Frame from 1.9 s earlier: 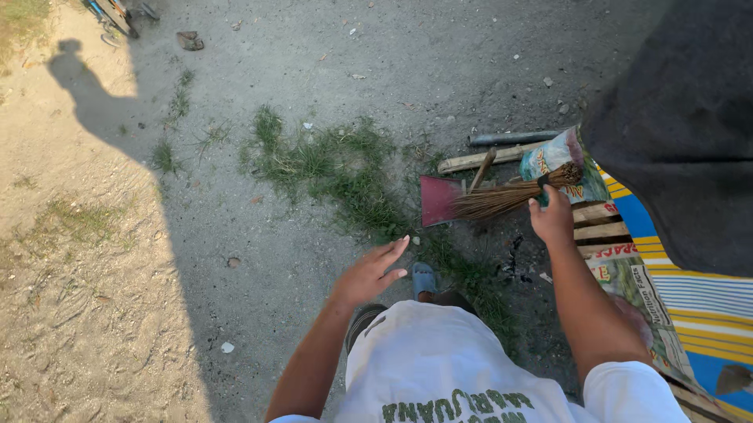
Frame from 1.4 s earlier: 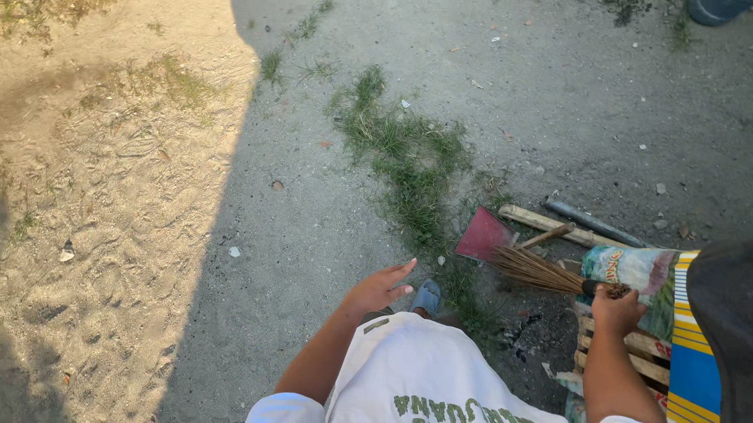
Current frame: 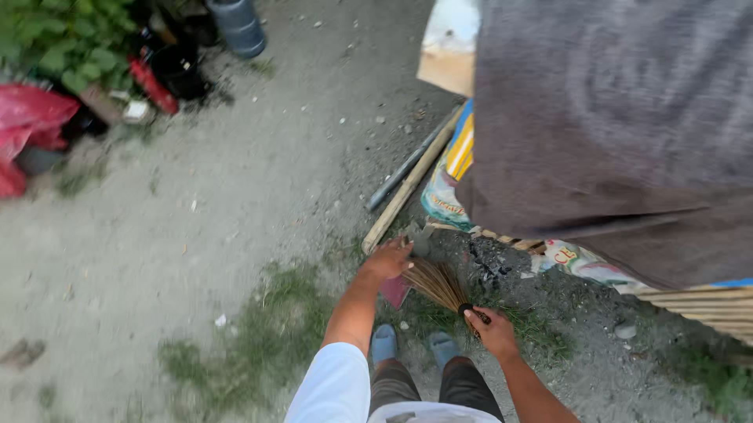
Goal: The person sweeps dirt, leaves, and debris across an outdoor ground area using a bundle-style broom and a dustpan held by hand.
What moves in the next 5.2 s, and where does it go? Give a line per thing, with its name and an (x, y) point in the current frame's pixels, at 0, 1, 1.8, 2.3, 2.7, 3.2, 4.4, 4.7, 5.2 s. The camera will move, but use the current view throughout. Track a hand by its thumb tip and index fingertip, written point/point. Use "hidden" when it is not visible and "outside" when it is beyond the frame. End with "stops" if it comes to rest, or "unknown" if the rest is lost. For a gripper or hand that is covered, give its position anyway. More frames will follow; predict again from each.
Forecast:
stick bundle broom: (445, 291) outside outside outside outside outside outside outside outside
red dustpan with wooden handle: (397, 286) (424, 294) outside outside outside outside outside outside outside
left hand: (411, 266)/(412, 241) (432, 268)/(446, 271) outside outside outside outside outside outside outside
right hand: (465, 310)/(474, 305) outside outside outside outside outside outside outside outside

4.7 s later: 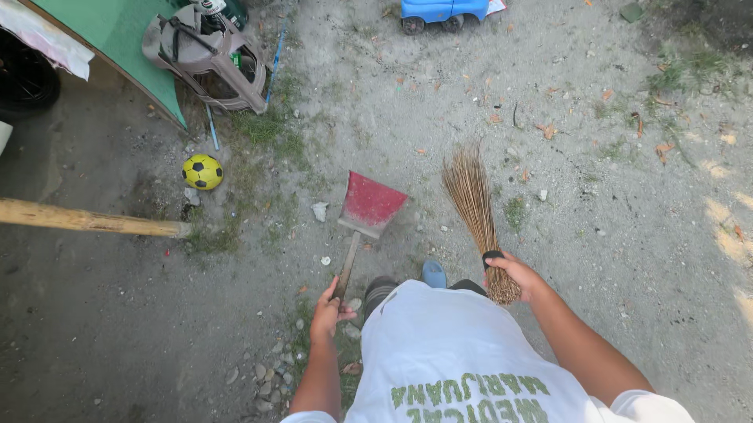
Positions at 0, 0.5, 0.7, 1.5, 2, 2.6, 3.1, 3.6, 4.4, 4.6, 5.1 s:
stick bundle broom: (479, 223) (432, 131) (405, 96) (374, 58) (419, 33) (388, 15) (397, 20) (518, 48) (498, 74) (489, 56) (500, 49)
red dustpan with wooden handle: (361, 228) (336, 143) (323, 117) (301, 63) (323, 28) (305, 10) outside outside outside outside outside
thin dark twig: (515, 115) (515, 115) (515, 115) (515, 115) (515, 115) (515, 115) (515, 115) (515, 115) (515, 115) (515, 115) (562, 90)
left hand: (337, 303)/(337, 281) (307, 191)/(309, 177) (287, 160)/(290, 148) (260, 92)/(263, 86) (264, 49)/(266, 43) (252, 16)/(262, 12) outside outside outside outside outside
right hand: (489, 266)/(488, 259) (432, 157)/(435, 159) (406, 122)/(410, 124) (378, 68)/(381, 81) (401, 48)/(419, 54) (380, 25)/(384, 33) (388, 27)/(399, 40) (481, 53)/(498, 65) (476, 58)/(483, 76) (492, 47)/(487, 51) (485, 25)/(485, 45)

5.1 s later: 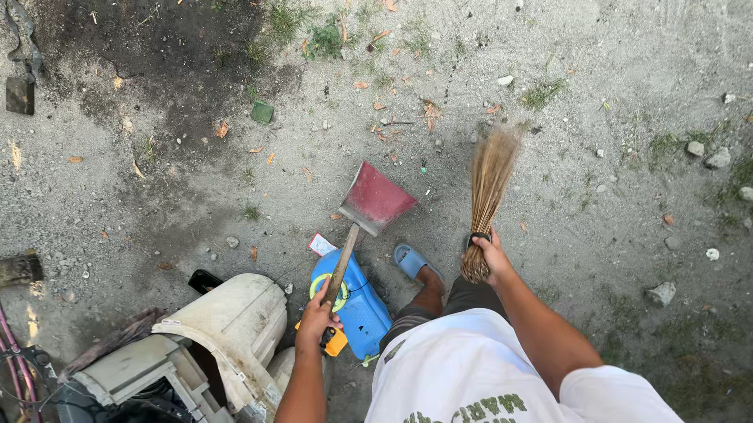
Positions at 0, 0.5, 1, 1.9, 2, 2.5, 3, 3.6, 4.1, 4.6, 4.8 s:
stick bundle broom: (487, 202) (467, 163) (532, 158) (440, 98) (402, 80) (407, 145) (332, 56) (278, 29) (232, 104) (212, 98) (213, 116)
red dustpan with wooden handle: (362, 219) (363, 201) (379, 163) (350, 112) (341, 107) (293, 92) (249, 107) (210, 138) (182, 186) (178, 201) (165, 190)
green plastic scrap: (262, 112) (262, 112) (262, 112) (262, 112) (262, 112) (262, 112) (262, 112) (262, 112) (262, 112) (258, 102) (256, 98)
thin dark twig: (398, 123) (399, 117) (399, 117) (393, 112) (393, 112) (389, 109) hidden hidden hidden hidden hidden
left hand: (329, 304)/(328, 281) (324, 277)/(323, 253) (326, 239)/(325, 219) (282, 172)/(285, 153) (269, 162)/(274, 143) (229, 145)/(242, 127) (207, 168)/(212, 149) (213, 212)/(204, 203) (195, 256)/(186, 251) (175, 266)/(171, 261) (163, 260)/(158, 255)
right hand: (473, 237)/(479, 224) (474, 214)/(478, 197) (513, 169)/(513, 175) (438, 122)/(440, 121) (414, 122)/(417, 117) (390, 149)/(391, 153) (341, 90)/(345, 89) (305, 54)/(313, 45) (250, 99)/(258, 97) (233, 100)/(242, 93) (221, 107)/(234, 107)

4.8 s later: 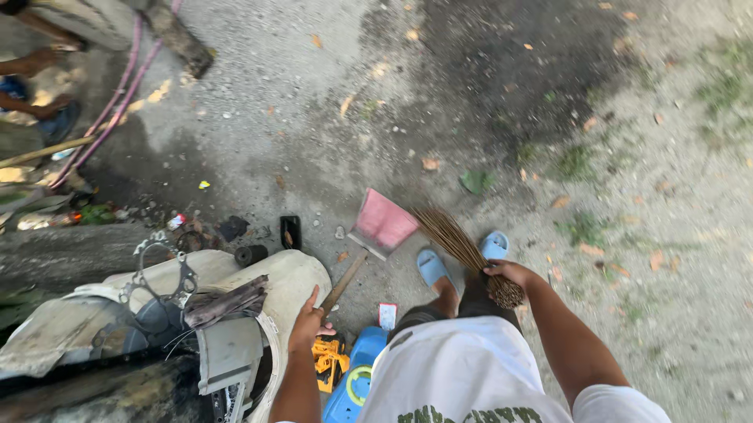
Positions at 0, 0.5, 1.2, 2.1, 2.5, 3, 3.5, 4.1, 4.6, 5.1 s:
stick bundle broom: (465, 249) (482, 184) (516, 155) (536, 127) (551, 114) outside outside outside outside outside
red dustpan with wooden handle: (371, 244) (371, 228) (381, 217) (375, 129) (381, 96) outside outside outside outside outside
green plastic scrap: (476, 182) (502, 136) (532, 106) (560, 98) (572, 95) (565, 101) (565, 101) hidden hidden hidden
left hand: (321, 310)/(316, 287) (339, 299)/(330, 277) (346, 284)/(338, 262) (312, 162)/(317, 142) (322, 121)/(330, 103) (405, 5)/outside outside outside outside outside
right hand: (484, 269)/(484, 258) (499, 222)/(502, 208) (519, 193)/(524, 180) (515, 153)/(528, 150) (527, 142)/(519, 151) (630, 30)/(616, 46) outside outside outside outside

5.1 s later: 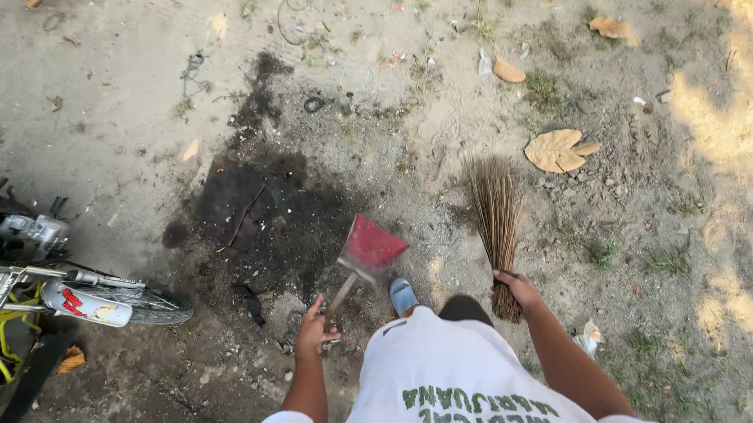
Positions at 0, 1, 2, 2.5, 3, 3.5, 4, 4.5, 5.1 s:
stick bundle broom: (499, 235) (499, 59) (486, 5) outside outside outside outside outside outside
red dustpan with wooden handle: (360, 267) (378, 75) (415, 9) (400, 8) outside outside outside outside outside
orange oval dry leaf: (508, 71) (508, 71) outside outside outside outside outside outside outside
small clear plastic bag: (485, 62) (485, 62) outside outside outside outside outside outside (283, 19)
left hand: (322, 325)/(321, 299) (343, 108)/(343, 98) (381, 29)/(377, 24) (381, 33)/(375, 32) (364, 19)/(359, 18) (348, 5)/(345, 7) outside/(346, 1) outside outside
right hand: (494, 278)/(495, 286) (488, 86)/(490, 96) (492, 22)/(501, 31) (479, 16)/(490, 22) outside outside outside outside outside

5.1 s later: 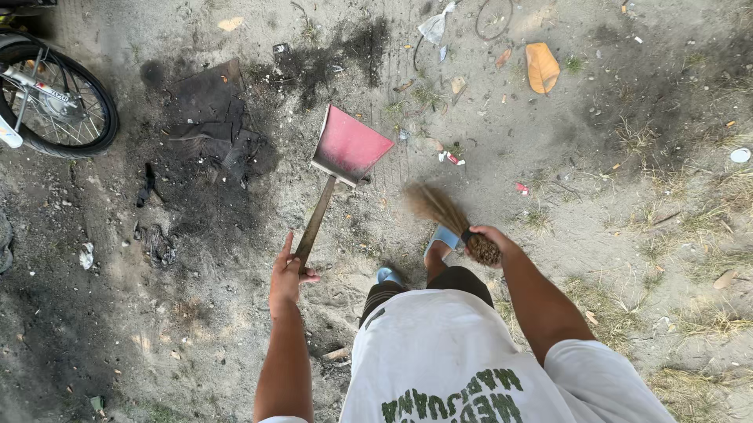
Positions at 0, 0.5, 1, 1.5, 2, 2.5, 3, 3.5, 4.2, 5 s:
stick bundle broom: (449, 219) (480, 161) (482, 127) (416, 148) (400, 123) (436, 50) outside (520, 76) (499, 36) (483, 5)
red dustpan with wooden handle: (337, 170) (343, 179) (320, 135) (301, 120) (301, 117) (313, 110) (331, 63) outside outside outside
small clear plastic bag: (435, 25) (435, 25) (435, 25) (435, 25) (435, 25) outside outside outside stops
curved black cable: (418, 49) (418, 49) (418, 49) (418, 49) (418, 49) (418, 49) outside outside outside outside
thin wire ring: (493, 18) (493, 18) (493, 18) (493, 18) (493, 18) (493, 18) outside outside outside outside
left hand: (297, 260)/(292, 232) (287, 263)/(279, 241) (266, 214)/(261, 191) (249, 195)/(247, 172) (250, 187)/(248, 166) (264, 176)/(260, 157) (277, 132)/(273, 113) (291, 23)/(296, 6) outside outside
right hand: (467, 227)/(463, 238) (494, 188)/(494, 192) (479, 170)/(472, 175) (430, 161)/(428, 169) (421, 133)/(415, 146) (444, 78)/(431, 94) (491, 35)/(485, 45) (486, 74)/(485, 87) (448, 45)/(463, 65) (434, 13)/(461, 32)

